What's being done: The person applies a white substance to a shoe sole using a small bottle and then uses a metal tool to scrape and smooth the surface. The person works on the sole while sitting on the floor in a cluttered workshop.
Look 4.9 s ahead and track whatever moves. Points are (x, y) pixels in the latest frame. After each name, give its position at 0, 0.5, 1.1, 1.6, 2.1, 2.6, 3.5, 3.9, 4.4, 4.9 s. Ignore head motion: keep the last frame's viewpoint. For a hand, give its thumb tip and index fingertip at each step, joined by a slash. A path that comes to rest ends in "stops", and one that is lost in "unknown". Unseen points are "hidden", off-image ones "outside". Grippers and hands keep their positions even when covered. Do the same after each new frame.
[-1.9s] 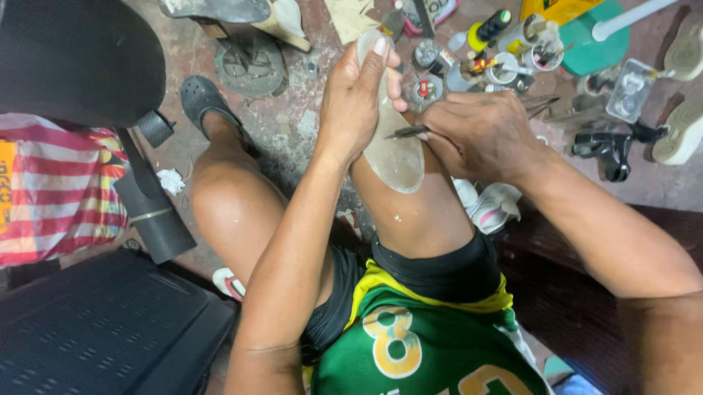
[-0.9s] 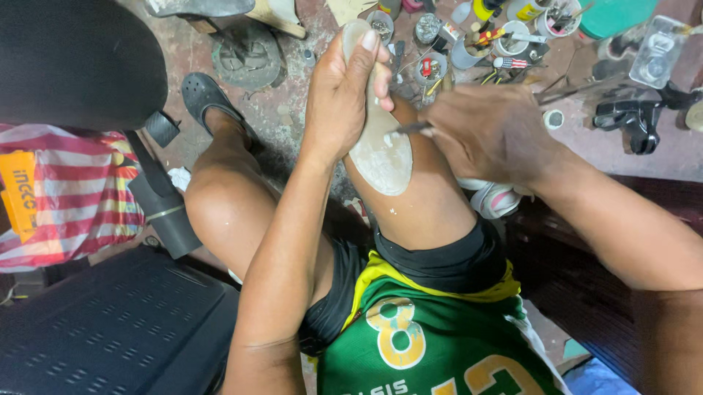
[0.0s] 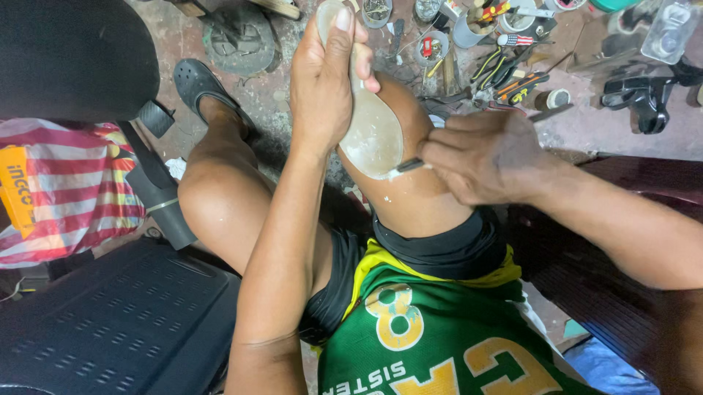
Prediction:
translucent beige shoe sole: (362, 99) (372, 103) (375, 98) (382, 100) (380, 96) (377, 95) (399, 115) (398, 110) (396, 90) (390, 89)
metal scissors: (420, 162) (416, 120) (450, 131) (403, 136) (414, 148) (436, 115) (409, 138) (415, 156) (433, 113) (409, 114)
left hand: (342, 15)/(363, 29) (354, 13)/(375, 37) (352, 23)/(383, 34) (375, 23)/(398, 38) (370, 20)/(392, 37) (371, 25)/(397, 33) (404, 64)/(406, 58) (397, 60)/(397, 59) (396, 70)/(385, 74) (386, 60)/(392, 64)
right hand: (434, 157)/(436, 153) (430, 125)/(435, 115) (455, 139)/(446, 123) (425, 140)/(417, 128) (440, 155)/(430, 143) (447, 129)/(453, 117) (433, 144)/(432, 137) (449, 169)/(432, 155) (440, 129)/(436, 108) (424, 124)/(434, 113)

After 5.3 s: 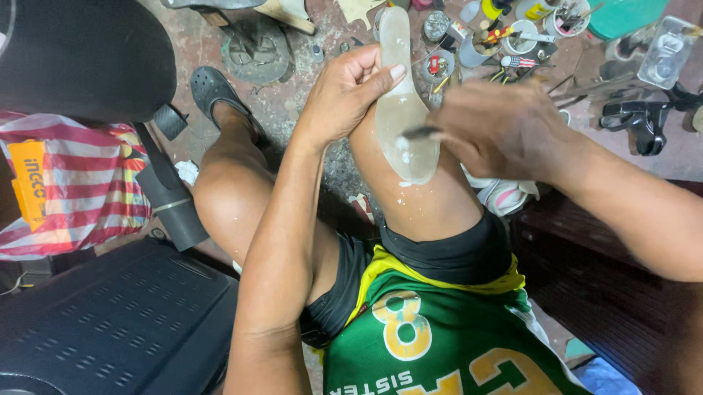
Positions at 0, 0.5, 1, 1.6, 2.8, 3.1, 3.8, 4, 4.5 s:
translucent beige shoe sole: (402, 97) (400, 96) (403, 100) (406, 95) (388, 87) (386, 82) (378, 107) (385, 101) (390, 90)
metal scissors: (428, 132) (402, 102) (408, 126) (415, 146) (425, 126) (417, 176) (441, 98) (446, 82) (450, 69)
left hand: (401, 71)/(405, 74) (403, 68)/(405, 77) (408, 68)/(401, 83) (407, 64)/(406, 76) (395, 67)/(398, 59) (388, 61)/(389, 56) (421, 125)/(412, 97) (425, 97)/(422, 93) (401, 68)/(415, 68)
right hand: (439, 136)/(446, 124) (414, 113)/(416, 97) (438, 131)/(432, 124) (452, 159)/(437, 144) (442, 132)/(449, 127) (442, 166)/(440, 159) (456, 104)/(450, 88) (448, 85)/(459, 55) (457, 76)/(475, 64)

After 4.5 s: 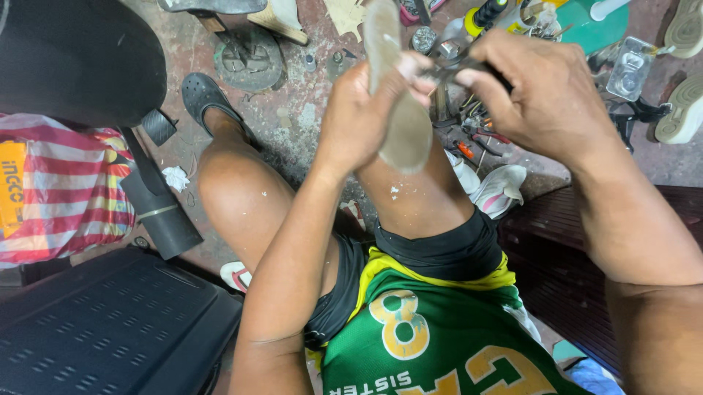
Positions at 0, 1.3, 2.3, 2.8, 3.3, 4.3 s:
translucent beige shoe sole: (395, 88) (369, 91) (390, 100) stops
metal scissors: (456, 68) (428, 144) (422, 146) (426, 127) stops
left hand: (407, 67)/(419, 67) (320, 37)/(377, 56) (375, 42)/(399, 66) (377, 45)/(401, 70) (378, 46)/(399, 73) (366, 41)/(391, 63)
right hand: (463, 75)/(481, 62) (444, 146)/(454, 147) (440, 142)/(436, 139) (437, 127)/(437, 124) (439, 131)/(443, 125) (437, 135)/(441, 131)

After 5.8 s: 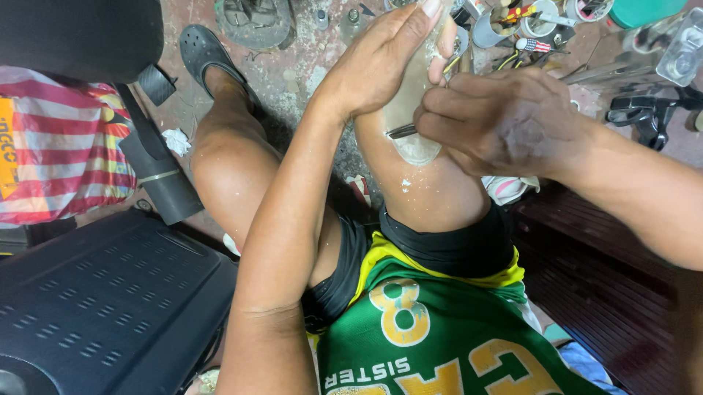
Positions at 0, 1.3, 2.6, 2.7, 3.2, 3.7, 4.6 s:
translucent beige shoe sole: (415, 79) (415, 80) (416, 69) (417, 67) (416, 70) (417, 69) (381, 49)
metal scissors: (411, 129) (407, 130) (430, 118) (432, 122) (428, 106) (422, 116) (450, 109)
left hand: (433, 6)/(443, 50) (438, 3)/(437, 47) (432, 38)/(447, 47) (429, 35)/(445, 47) (430, 35)/(444, 54) (429, 32)/(441, 52) (395, 42)/(401, 42)
right hand: (446, 135)/(437, 127) (449, 145)/(430, 126) (456, 128)/(453, 114) (463, 137)/(452, 119) (451, 113)/(456, 105) (445, 125)/(445, 115) (464, 114)/(467, 107)

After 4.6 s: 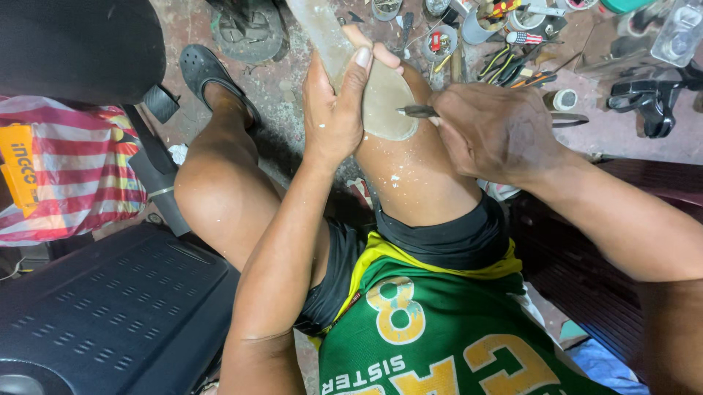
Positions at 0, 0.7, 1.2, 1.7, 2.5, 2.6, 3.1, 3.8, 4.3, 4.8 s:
translucent beige shoe sole: (351, 57) (352, 56) (352, 61) (358, 55) (364, 60) (358, 62) (356, 55) (378, 74) (361, 119) (358, 130)
metal scissors: (428, 112) (434, 117) (447, 117) (442, 107) (451, 101) (438, 99) (470, 99) (481, 64) (450, 79) (430, 107)
left hand: (363, 50)/(372, 48) (369, 52)/(368, 39) (366, 54)/(363, 40) (366, 53)/(358, 37) (378, 52)/(380, 35) (370, 53)/(376, 39) (360, 41)/(370, 32) outside (380, 100)/(374, 88) (366, 109)/(371, 96)
right hand: (444, 116)/(445, 109) (456, 129)/(447, 115) (460, 128)/(457, 117) (457, 119)/(466, 106) (454, 108)/(454, 97) (446, 112)/(449, 102) (466, 110)/(466, 103) (454, 97)/(464, 89) (437, 105)/(444, 78) (436, 114)/(439, 93)

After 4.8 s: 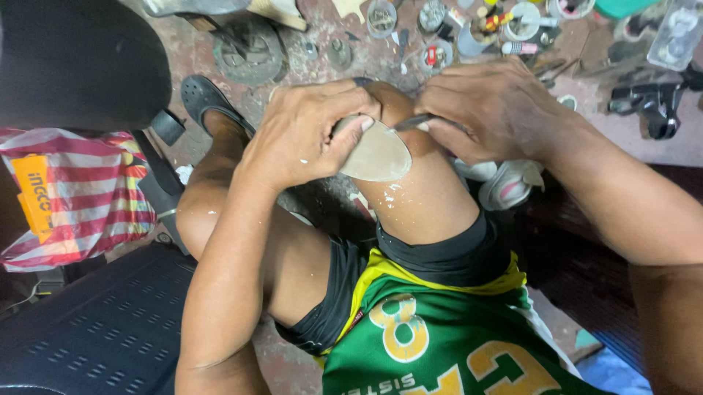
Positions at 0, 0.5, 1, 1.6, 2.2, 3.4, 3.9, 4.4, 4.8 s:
translucent beige shoe sole: (357, 145) (366, 149) (366, 148) (365, 138) (368, 141) (366, 142) (369, 144) (372, 145) (374, 146)
metal scissors: (426, 120) (414, 120) (418, 143) (443, 125) (426, 137) (426, 126) (430, 137) (423, 127) (425, 130)
left hand: (363, 125)/(368, 112) (370, 124)/(373, 116) (372, 123)/(372, 113) (375, 117)/(372, 107) (378, 116)/(373, 106) stops
right hand: (432, 126)/(433, 107) (430, 124)/(444, 114) (436, 144)/(445, 134) (454, 135)/(451, 121) (439, 136)/(443, 127) (417, 136)/(425, 123) (427, 147)/(436, 129) (418, 134)/(433, 120) (425, 138)/(434, 123)

